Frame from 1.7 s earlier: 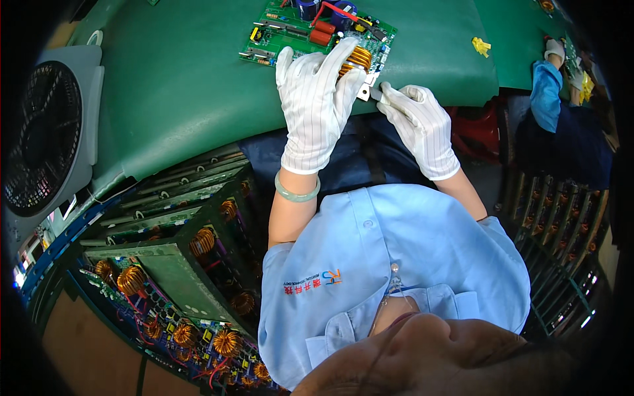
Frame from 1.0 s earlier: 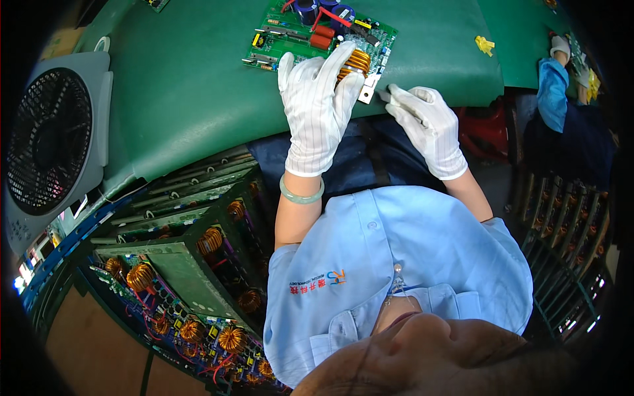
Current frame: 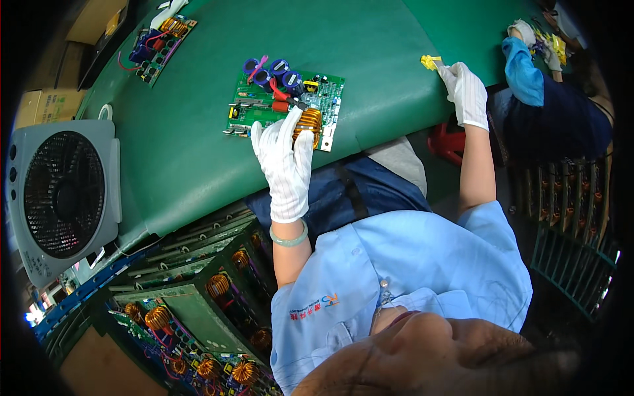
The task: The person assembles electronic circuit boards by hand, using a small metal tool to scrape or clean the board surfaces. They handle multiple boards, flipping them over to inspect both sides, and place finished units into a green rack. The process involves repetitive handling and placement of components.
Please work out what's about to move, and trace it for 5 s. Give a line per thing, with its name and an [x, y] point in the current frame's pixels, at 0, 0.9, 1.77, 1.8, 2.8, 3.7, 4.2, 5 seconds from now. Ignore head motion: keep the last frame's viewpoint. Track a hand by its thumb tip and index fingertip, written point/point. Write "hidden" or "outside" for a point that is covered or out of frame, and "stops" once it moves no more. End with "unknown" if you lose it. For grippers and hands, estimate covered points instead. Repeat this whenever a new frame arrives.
green circuit board with copper coil and blue capacitors: [285, 107] [281, 111] [286, 108] [291, 108] [340, 120] [339, 116] [339, 116] [333, 117]
small flat metal scraper blade: [439, 65] hidden hidden hidden [400, 102] hidden hidden hidden
left hand: [311, 132]/[299, 111] [354, 181]/[337, 184] [329, 143]/[311, 115] [338, 143]/[319, 113] [336, 122]/[296, 90] [317, 124]/[295, 78] [309, 114]/[291, 78] [336, 155]/[282, 82]
right hand: [440, 69]/[450, 77] [350, 182]/[333, 162] [370, 139]/[365, 113] [368, 135]/[365, 106] [373, 131]/[365, 92] [374, 121]/[368, 82] stops

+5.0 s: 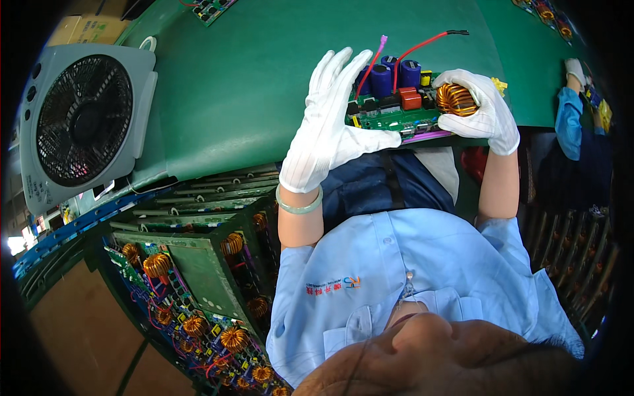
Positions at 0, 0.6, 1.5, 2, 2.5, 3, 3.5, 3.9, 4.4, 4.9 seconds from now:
left hand: [398, 144]/[367, 56] [394, 127]/[365, 59] [426, 128]/[401, 56] [430, 120]/[420, 54] [385, 65]/[367, 39] [312, 107]/[311, 97] [342, 113]/[360, 94] [331, 115]/[362, 91] [337, 117]/[373, 110] [288, 85]/[272, 71]
right hand: [439, 122]/[442, 85] [439, 119]/[440, 84] [435, 121]/[438, 84] [434, 117]/[437, 80] [436, 107]/[437, 78] [439, 100]/[441, 78] [445, 105]/[443, 78] [444, 105]/[444, 78] [445, 112]/[442, 81] [441, 128]/[444, 95]

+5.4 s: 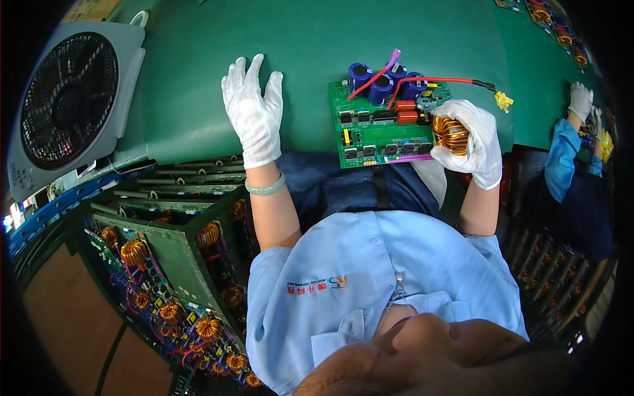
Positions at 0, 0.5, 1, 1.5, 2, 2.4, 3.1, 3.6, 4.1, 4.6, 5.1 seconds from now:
green circuit board with copper coil and blue capacitors: [396, 121] [390, 77] [338, 68] [345, 70] [357, 83] [356, 85] [359, 85] [361, 86] [336, 60] [332, 52] [330, 52]
small flat metal scraper blade: hidden hidden hidden [418, 14] [427, 25] [426, 25] [429, 8] [435, 6] [442, 2] [444, 21] [445, 24]
left hand: [278, 74]/[260, 58] [278, 71]/[259, 57] [275, 92]/[261, 81] [319, 95]/[298, 78] [315, 97]/[305, 74] [314, 98]/[303, 73] [292, 93]/[303, 73] [330, 101]/[335, 76] [279, 77]/[293, 61] [325, 107]/[304, 71] [323, 110]/[303, 73]
right hand: [430, 147]/[441, 113] [409, 107]/[436, 87] [432, 66]/[424, 52] [393, 19]/[377, 17] [405, 35]/[388, 40] [402, 33]/[387, 37] [408, 11]/[394, 11] [416, 9]/[400, 9] [418, 0]/[396, 1] [409, 26]/[397, 21] [409, 31]/[400, 27]

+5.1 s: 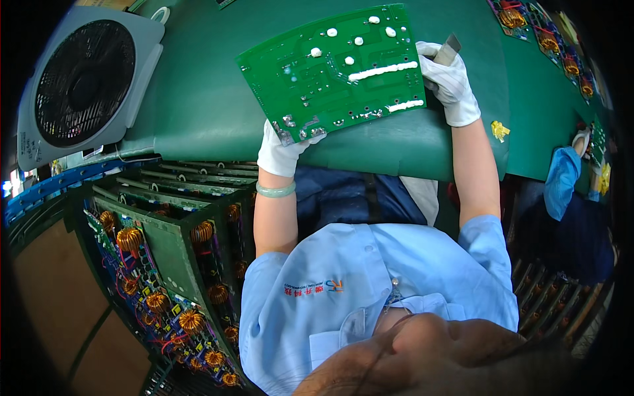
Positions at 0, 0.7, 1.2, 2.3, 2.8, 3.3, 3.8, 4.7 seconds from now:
small flat metal scraper blade: [447, 51] [448, 52] [446, 52] [337, 124] [336, 125] [352, 106] [351, 128] [353, 127]
left hand: [322, 127]/[308, 89] [322, 123]/[316, 93] [292, 94]/[311, 87] [296, 80]/[313, 76] [297, 79]/[314, 75] [293, 79]/[319, 73] [299, 79]/[315, 75] [297, 81]/[315, 77]
right hand: [411, 57]/[404, 52] [413, 55]/[406, 48] [415, 54]/[408, 46] [346, 139]/[352, 119] [345, 138]/[351, 118] [357, 121]/[365, 99] [343, 141]/[354, 121] [343, 132]/[351, 120]

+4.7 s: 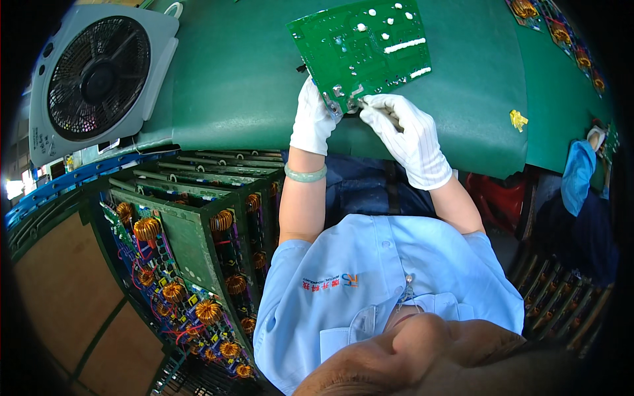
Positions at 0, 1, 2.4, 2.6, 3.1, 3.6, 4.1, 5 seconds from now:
green circuit board with copper coil and blue capacitors: [362, 51] [347, 51] [361, 69] [359, 69] [368, 68] [360, 73] [360, 75] [364, 69]
small flat metal scraper blade: [376, 110] [517, 130] hidden hidden hidden [416, 47] [415, 41] hidden
left hand: [318, 67]/[335, 63] [295, 70]/[317, 66] [306, 73]/[328, 66] [304, 73]/[326, 66] [306, 75]/[330, 70] [301, 80]/[320, 72] [303, 80]/[322, 74] [303, 78]/[329, 78]
right hand: [366, 115]/[374, 103] [519, 131]/[520, 143] [441, 26]/[435, 2] [443, 26]/[435, 6] [452, 36]/[448, 16] [429, 59]/[422, 35] [428, 52]/[424, 30] [418, 60]/[416, 38]

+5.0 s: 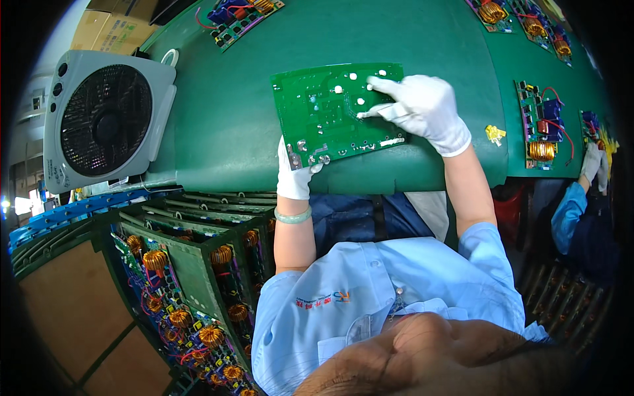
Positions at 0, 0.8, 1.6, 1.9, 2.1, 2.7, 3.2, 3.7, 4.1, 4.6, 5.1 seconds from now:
green circuit board with copper coil and blue capacitors: [339, 113] [338, 114] [277, 138] [298, 133] [295, 134] [291, 137] [179, 216] [187, 296] [190, 288] stops
left hand: [284, 128]/[308, 125] [279, 132]/[300, 121] [344, 155]/[307, 131] [376, 177]/[362, 147] [376, 178]/[358, 146] [352, 137]/[327, 113] [225, 206]/[166, 203] [196, 264]/[168, 271] [199, 249]/[166, 262] [193, 253]/[167, 267] [190, 252]/[164, 262]
right hand: [380, 103]/[376, 81] [445, 44]/[464, 37] [423, 55]/[426, 43] [416, 63]/[420, 51] [417, 61]/[421, 49] [415, 58]/[417, 47] [418, 57]/[417, 44] [409, 59]/[407, 48] [419, 53]/[420, 41] [416, 56]/[415, 45] [420, 52]/[418, 42]

